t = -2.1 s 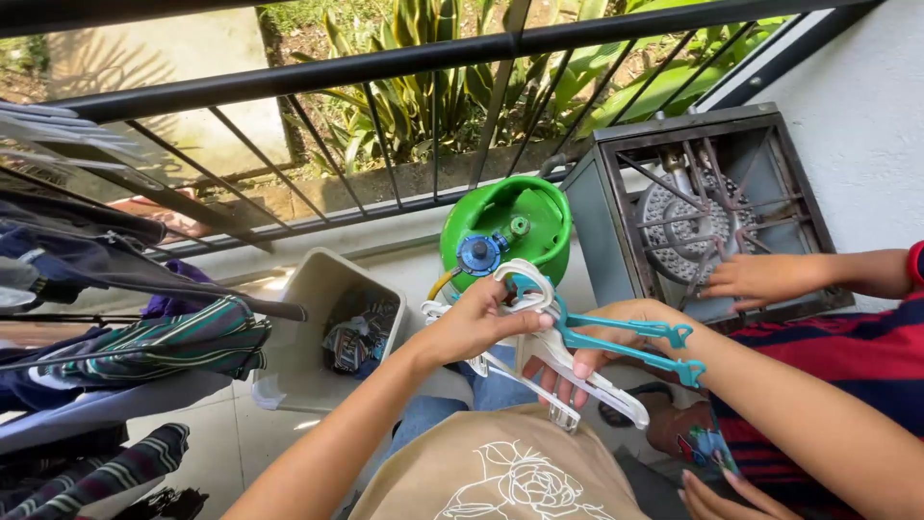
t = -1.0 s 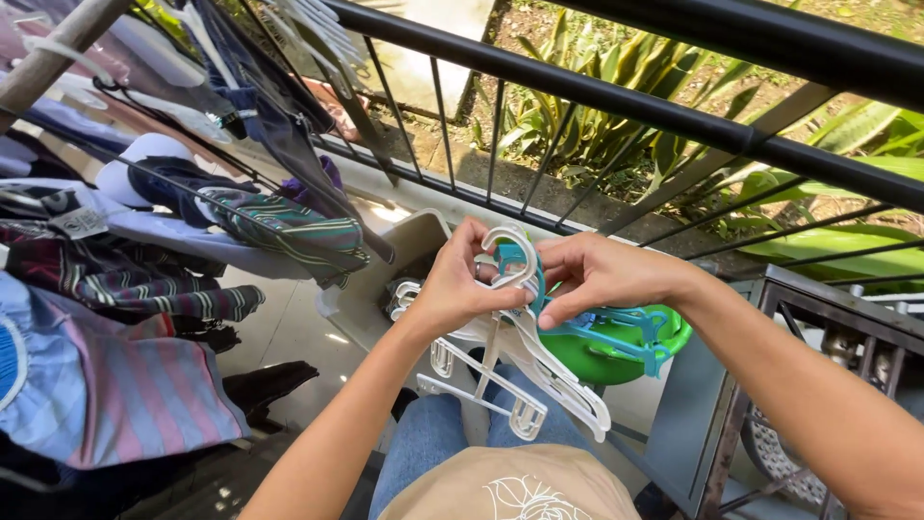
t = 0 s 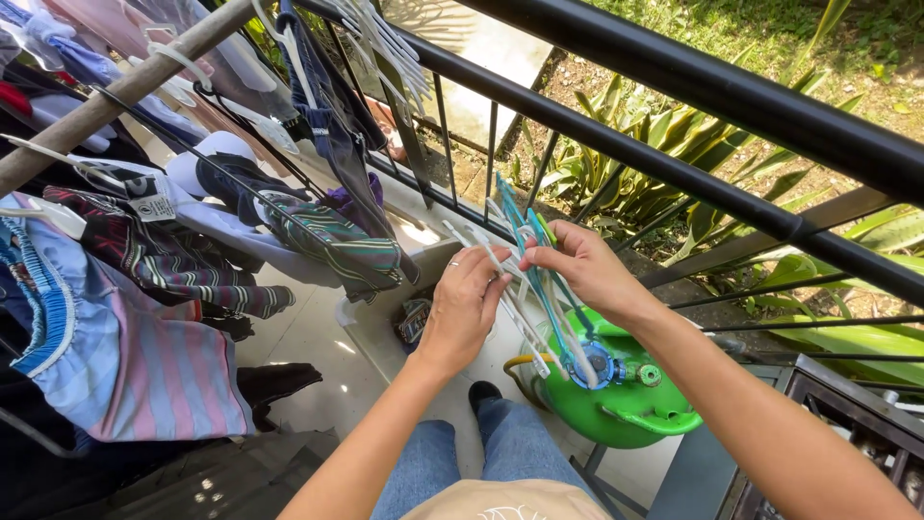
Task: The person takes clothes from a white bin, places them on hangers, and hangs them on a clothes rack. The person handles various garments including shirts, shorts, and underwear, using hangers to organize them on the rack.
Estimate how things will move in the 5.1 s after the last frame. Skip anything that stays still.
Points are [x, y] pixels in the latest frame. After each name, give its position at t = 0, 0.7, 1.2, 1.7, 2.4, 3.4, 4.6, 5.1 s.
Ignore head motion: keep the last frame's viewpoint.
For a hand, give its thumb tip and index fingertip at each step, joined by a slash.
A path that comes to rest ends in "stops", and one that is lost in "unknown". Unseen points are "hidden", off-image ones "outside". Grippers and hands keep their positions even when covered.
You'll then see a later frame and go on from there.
bunch of white and teal hangers: [534, 282] [406, 176] [385, 127] [346, 87] outside [249, 58] stops
bunch of white hangers: [383, 51] [383, 51] [391, 33] [368, 1] stops
multicolor striped boxers with lettered waistband: [413, 321] [413, 321] [413, 321] [413, 321] [413, 321] [413, 321] hidden [441, 310]
navy shorts on white hanger: [332, 123] [332, 123] [332, 123] [317, 136] [311, 170] stops
left hand: [508, 273]/[511, 255] [379, 129]/[377, 107] outside [294, 61]/[248, 58] [315, 63]/[269, 44] [356, 297]/[373, 288] [386, 406]/[385, 404] [379, 382]/[375, 366]
right hand: [520, 255]/[526, 252] [416, 187]/[439, 184] [395, 148]/[423, 145] [345, 76]/[379, 82] outside [434, 178]/[432, 169] [431, 302]/[435, 291] [424, 336]/[429, 338]

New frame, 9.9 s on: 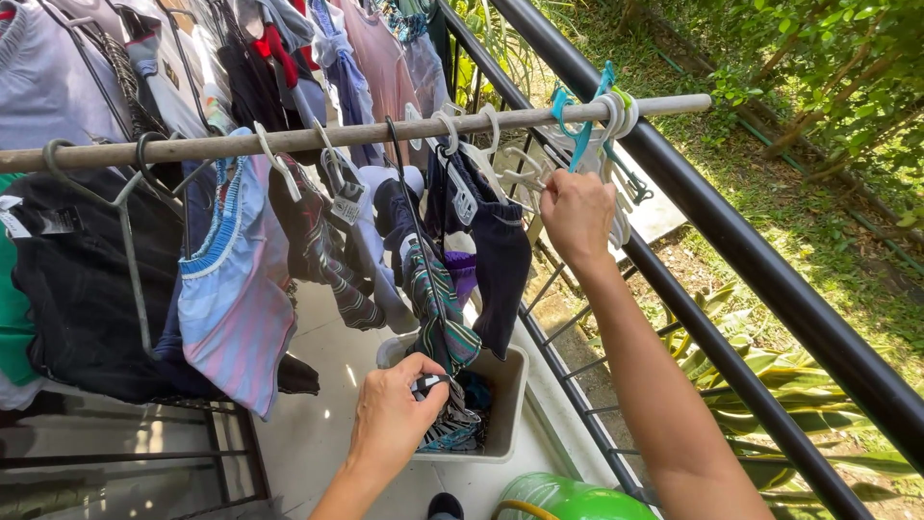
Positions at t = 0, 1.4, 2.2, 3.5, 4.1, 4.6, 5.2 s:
multicolor striped boxers with lettered waistband: [448, 416] [458, 404] [458, 390] [447, 422] [394, 399] [382, 433] [359, 410]
white plastic clip hanger: [541, 181] [656, 275] [487, 391] [540, 389] [436, 366] [356, 362] [332, 356]
left hand: [440, 386]/[440, 381] [471, 366]/[456, 372] [484, 367]/[497, 353] [464, 431]/[481, 398] [316, 442]/[332, 412] [278, 416]/[287, 389] [267, 387]/[272, 362]
right hand: [548, 185]/[549, 200] [671, 288]/[671, 286] [514, 397]/[511, 384] [546, 479]/[574, 374] [448, 416]/[444, 402] [437, 503]/[427, 477] [355, 437]/[347, 393]

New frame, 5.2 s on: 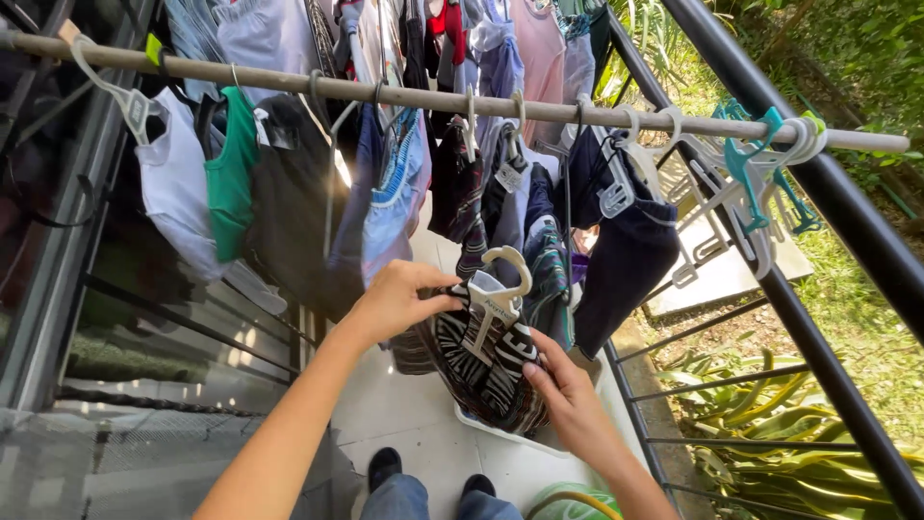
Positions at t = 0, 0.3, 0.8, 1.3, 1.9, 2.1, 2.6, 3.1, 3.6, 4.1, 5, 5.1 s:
multicolor striped boxers with lettered waistband: [476, 361] [452, 323] [435, 207] [427, 216] stops
white plastic clip hanger: [491, 300] [458, 246] [438, 124] [436, 128] [436, 128] [436, 128] [436, 128] [436, 128] [436, 128] [436, 128] hidden hidden
white laundry bin: [505, 412] [505, 412] [505, 412] [505, 412] [505, 412] [505, 412] [505, 412] [505, 412] [505, 412] [505, 412] [505, 412] [523, 378]
navy shorts on white hanger: [624, 246] [624, 246] [624, 246] [624, 246] [624, 249] [643, 254] [705, 246] [701, 253] [680, 258] [687, 261] [687, 282] [687, 282]
teal striped boxers on black hanger: [546, 274] [546, 274] [546, 274] [547, 279] [548, 283] [556, 289] [635, 287] [627, 303] [607, 293] [609, 298] [657, 350] [657, 350]
left hand: [459, 306]/[464, 287] [434, 206]/[429, 180] [397, 117]/[387, 112] [427, 158]/[403, 137] [583, 189]/[554, 157] [592, 191]/[579, 140] [684, 197]/[676, 152] [693, 171]/[692, 167] [667, 165]/[665, 167] [666, 166]/[668, 167] [464, 385]/[464, 378] [461, 388]/[461, 378]
right hand: [528, 367]/[520, 330] [459, 307]/[467, 279] [407, 176]/[425, 146] [504, 183]/[503, 170] [675, 196]/[677, 208] [715, 202]/[719, 214] [765, 209]/[768, 214] [765, 212]/[778, 206] [711, 200]/[717, 209] [731, 202]/[743, 212] [512, 426]/[519, 408] [508, 434]/[510, 416]

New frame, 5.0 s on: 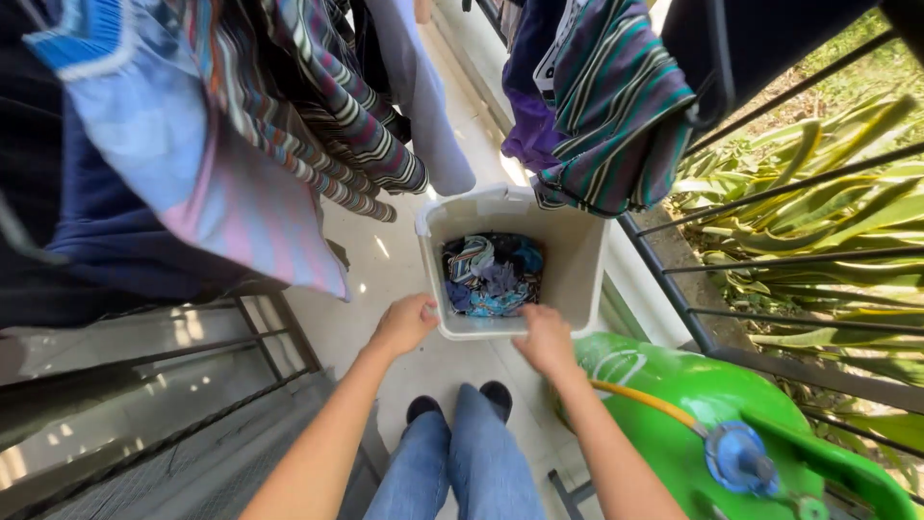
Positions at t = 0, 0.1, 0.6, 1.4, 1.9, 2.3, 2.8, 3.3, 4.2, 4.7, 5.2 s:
white laundry bin: [508, 267] [512, 264] [501, 301] [512, 303] [498, 306] [495, 307] [495, 299] [497, 304] [492, 302] [499, 305] [489, 295]
gray underwear: hidden hidden hidden hidden hidden hidden hidden hidden [492, 332] [496, 321] [515, 302]
pile of mixed small garments: [489, 276] [489, 276] [489, 276] [478, 301] [462, 293] [462, 291] [457, 296] [456, 304] [457, 313] [453, 318] [461, 305]
left hand: [435, 317]/[434, 305] [434, 321]/[431, 304] [417, 308]/[406, 280] [417, 306]/[406, 287] [411, 304]/[401, 285] [414, 305]/[402, 288] [406, 304]/[389, 284] [437, 322]/[439, 313] [432, 325]/[434, 314] [433, 333]/[431, 319] [434, 329]/[435, 305]
right hand: [515, 340]/[517, 314] [512, 342]/[508, 320] [444, 365]/[457, 355] [503, 307]/[507, 317] [445, 300]/[451, 305] [426, 304]/[437, 305] [439, 322]/[444, 325] [471, 297]/[467, 304] [487, 332]/[491, 332] [466, 299]/[477, 297] [525, 300]/[536, 295]

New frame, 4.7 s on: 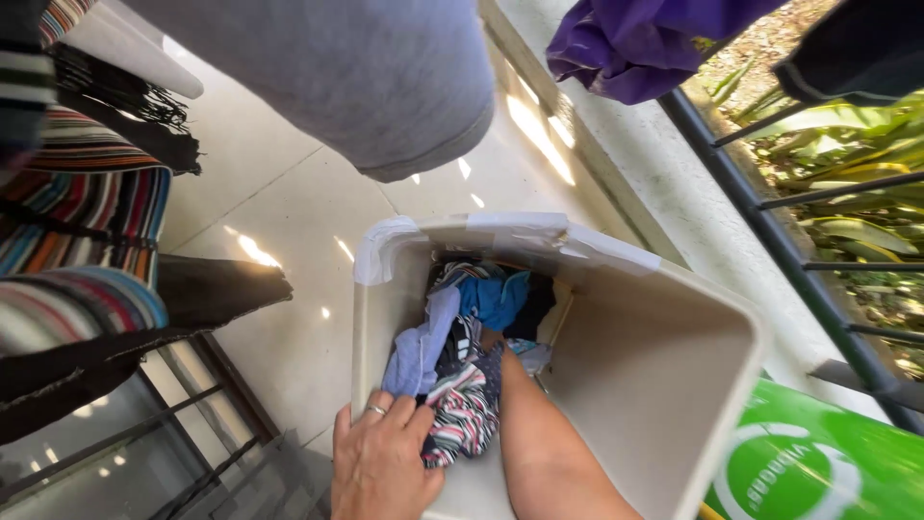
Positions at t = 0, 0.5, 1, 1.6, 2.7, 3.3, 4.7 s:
white laundry bin: [549, 376] [536, 377] [573, 429] stops
gray underwear: [527, 357] [581, 370] hidden hidden hidden hidden hidden
pile of mixed small garments: [462, 347] [473, 340] [498, 336] stops
right hand: [480, 328]/[495, 320] [602, 371]/[616, 349] unknown

